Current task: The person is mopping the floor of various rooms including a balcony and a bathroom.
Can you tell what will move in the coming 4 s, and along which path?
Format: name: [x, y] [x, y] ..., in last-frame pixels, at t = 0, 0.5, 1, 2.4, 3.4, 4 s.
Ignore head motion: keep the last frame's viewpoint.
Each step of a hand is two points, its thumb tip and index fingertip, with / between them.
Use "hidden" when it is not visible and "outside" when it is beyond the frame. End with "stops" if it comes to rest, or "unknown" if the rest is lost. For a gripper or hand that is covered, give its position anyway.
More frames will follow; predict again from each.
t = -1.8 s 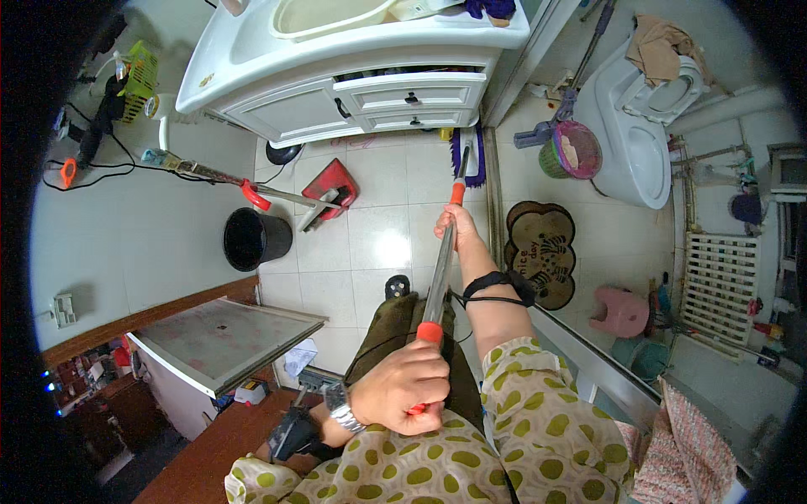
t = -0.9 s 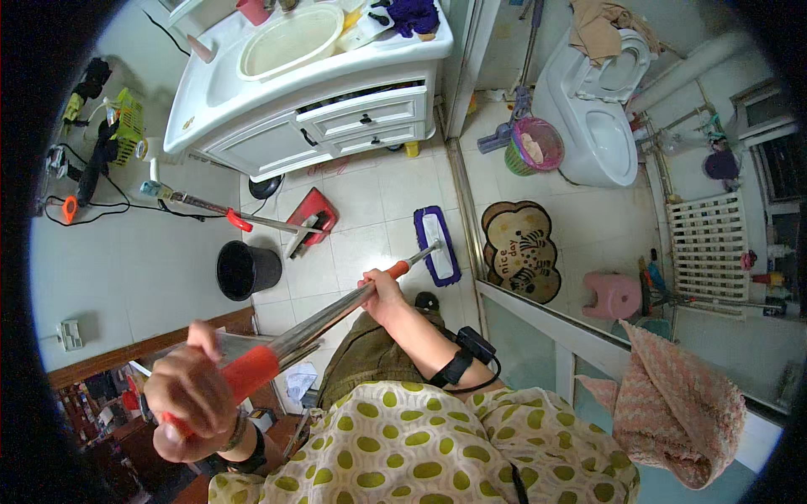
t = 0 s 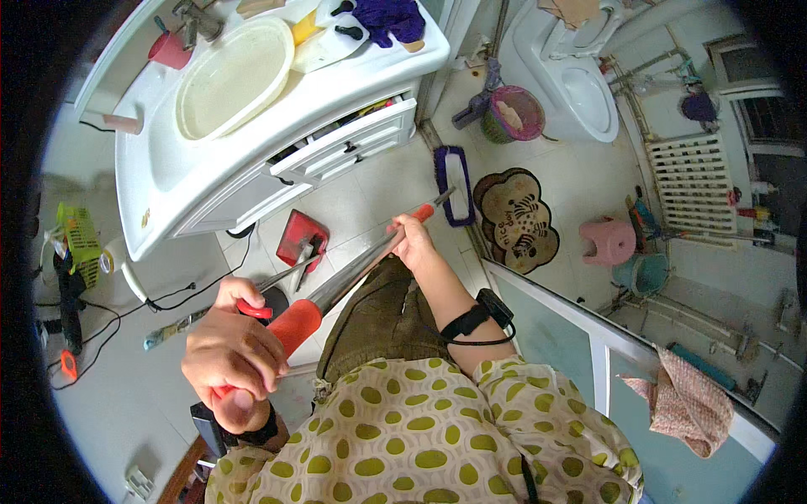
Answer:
flat mop with purple head and orange-grip steel handle: [401, 229] [399, 222] [437, 169] [500, 175] [506, 357] [497, 372]
left hand: [256, 397]/[259, 399] [171, 332]/[182, 346] [317, 336]/[295, 343] outside [514, 363]/[498, 363] [502, 377]/[491, 376]
right hand: [397, 216]/[398, 219] [389, 217]/[386, 225] [395, 180]/[395, 185] [452, 153]/[443, 160] [483, 324]/[474, 325] [477, 340]/[469, 340]

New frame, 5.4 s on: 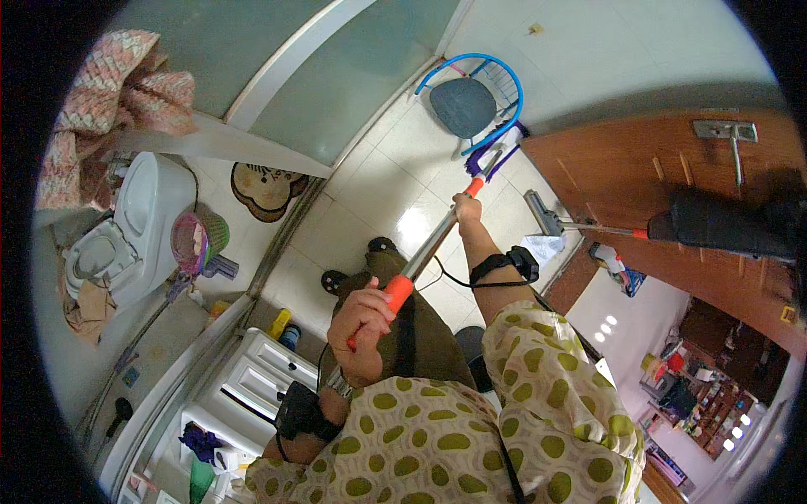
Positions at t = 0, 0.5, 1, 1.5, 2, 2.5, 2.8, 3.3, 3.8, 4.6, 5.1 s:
flat mop with purple head and orange-grip steel handle: [456, 210] [408, 257] [260, 331] [209, 398] [153, 368] [129, 240] [132, 198] [106, 165] [97, 152] [93, 129] [90, 151]
left hand: [380, 321]/[384, 329] [249, 382]/[256, 399] outside outside outside [112, 347]/[110, 349] [111, 266]/[110, 269] [75, 204]/[76, 207] [70, 184]/[70, 185] unknown
right hand: [455, 197]/[457, 203] [408, 239]/[404, 246] [286, 301]/[292, 309] [242, 368]/[247, 369] [193, 329]/[196, 330] [163, 226]/[167, 226] [164, 198]/[167, 197] [139, 158]/[141, 161] [126, 147]/[126, 148] [124, 122]/[125, 122] [120, 147]/[121, 144]

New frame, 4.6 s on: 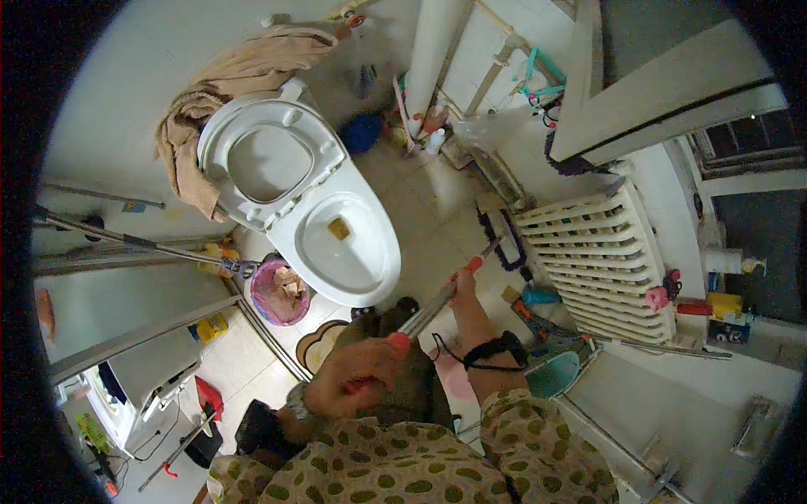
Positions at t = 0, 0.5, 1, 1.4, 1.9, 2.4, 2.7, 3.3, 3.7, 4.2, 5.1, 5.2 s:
flat mop with purple head and orange-grip steel handle: [454, 285] [410, 275] [447, 260] [471, 258] [481, 285] [453, 261] [473, 273] [450, 259] [467, 253] [508, 287] [438, 261] [451, 257]
left hand: [380, 393]/[388, 390] [306, 388]/[306, 393] [399, 389]/[399, 385] [429, 386]/[425, 383] [434, 363]/[431, 368] [399, 373]/[395, 381] [417, 366]/[411, 369] [384, 363]/[382, 369] [415, 368]/[404, 368] [468, 372]/[455, 370] [380, 421]/[362, 432] [414, 415]/[395, 425]
right hand: [458, 265]/[454, 272] [413, 266]/[416, 271] [460, 242]/[463, 252] [465, 245]/[469, 252] [486, 264]/[489, 272] [452, 246]/[456, 250] [473, 258]/[477, 262] [455, 241]/[457, 247] [459, 239]/[461, 240] [493, 271]/[496, 275] [412, 241]/[411, 244] [421, 234]/[422, 237]

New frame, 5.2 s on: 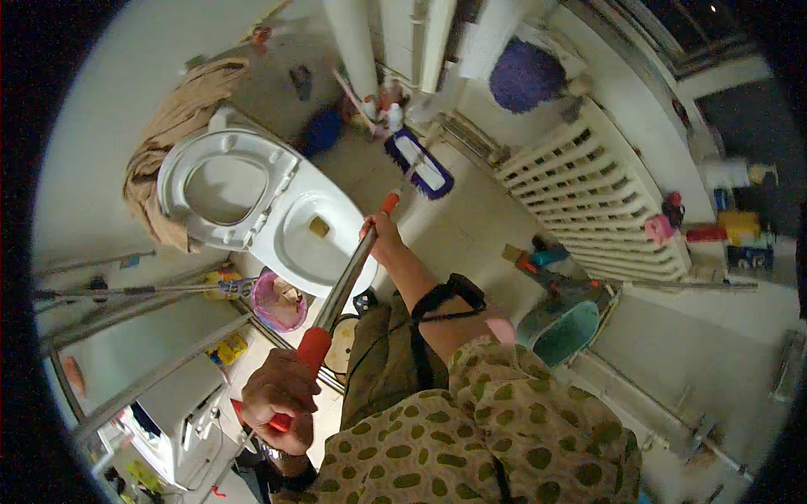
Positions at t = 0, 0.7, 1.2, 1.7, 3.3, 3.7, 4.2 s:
flat mop with purple head and orange-grip steel handle: [373, 232] [457, 295] [440, 337] [462, 330] [464, 331] [497, 337] [443, 340]
left hand: [305, 401]/[294, 411] [360, 456]/[332, 455] [340, 469]/[322, 456] [426, 487]/[411, 476] [387, 474]/[376, 477] [423, 464]/[408, 463] [361, 501]/[342, 500]
right hand: [367, 215]/[369, 218] [421, 261]/[422, 264] [433, 293]/[430, 296] [436, 291]/[434, 294] [448, 293]/[448, 297] [482, 305]/[479, 308] [417, 299]/[411, 302]

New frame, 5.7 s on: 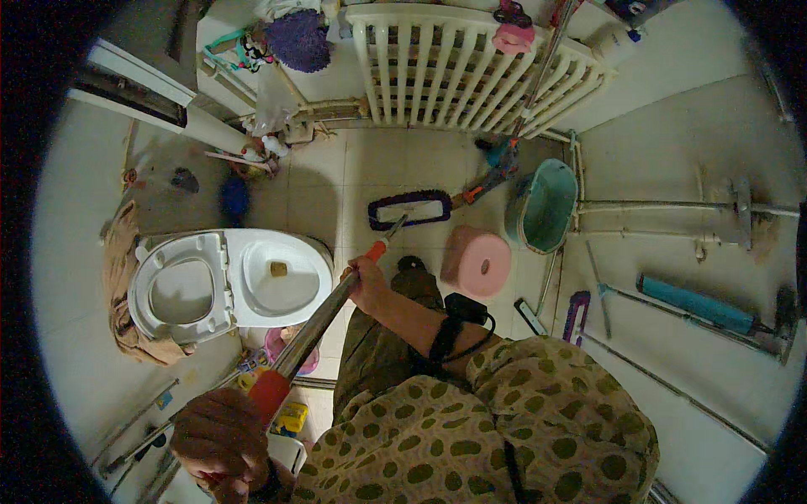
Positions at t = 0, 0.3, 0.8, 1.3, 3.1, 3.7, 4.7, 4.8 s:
flat mop with purple head and orange-grip steel handle: [354, 277] [354, 276] [401, 255] [407, 247] [373, 223] [396, 204] [269, 262] [278, 244]
left hand: [253, 490]/[241, 476] [227, 480]/[225, 472] [223, 419]/[222, 416] [273, 353]/[270, 357] [320, 384]/[321, 371] [325, 319]/[336, 315] [269, 431]/[269, 430] [266, 400]/[264, 401]
right hand: [357, 256]/[352, 261] [345, 265]/[349, 268] [401, 244]/[399, 251] [410, 237]/[409, 244] [380, 206]/[381, 213] [421, 182]/[419, 187] [291, 248]/[303, 249] [293, 236]/[306, 238]

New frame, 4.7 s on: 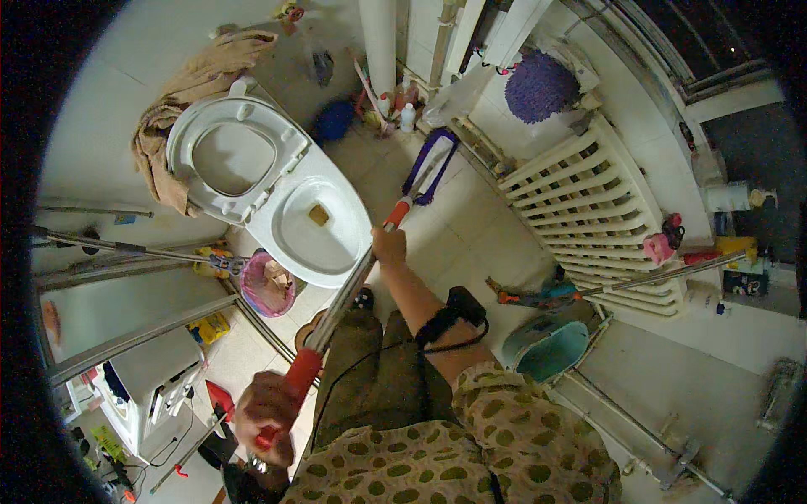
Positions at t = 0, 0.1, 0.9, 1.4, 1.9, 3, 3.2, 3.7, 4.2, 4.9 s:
flat mop with purple head and orange-grip steel handle: [380, 243] [400, 237] [422, 293] [429, 249] [464, 305] [427, 433] [442, 454] [483, 412] [507, 495] outside
left hand: [289, 429]/[285, 423] [315, 402]/[314, 403] [273, 438]/[276, 440] [383, 417]/[376, 405] [365, 457]/[367, 446] outside outside outside outside/[435, 499] [378, 349]/[376, 348]
right hand: [381, 229]/[386, 238] [390, 220]/[396, 231] [412, 270]/[415, 275] [406, 226]/[406, 232] [433, 266]/[431, 271] [414, 348]/[406, 352] [434, 370]/[426, 376] [476, 419]/[468, 417] [505, 489]/[496, 498] outside

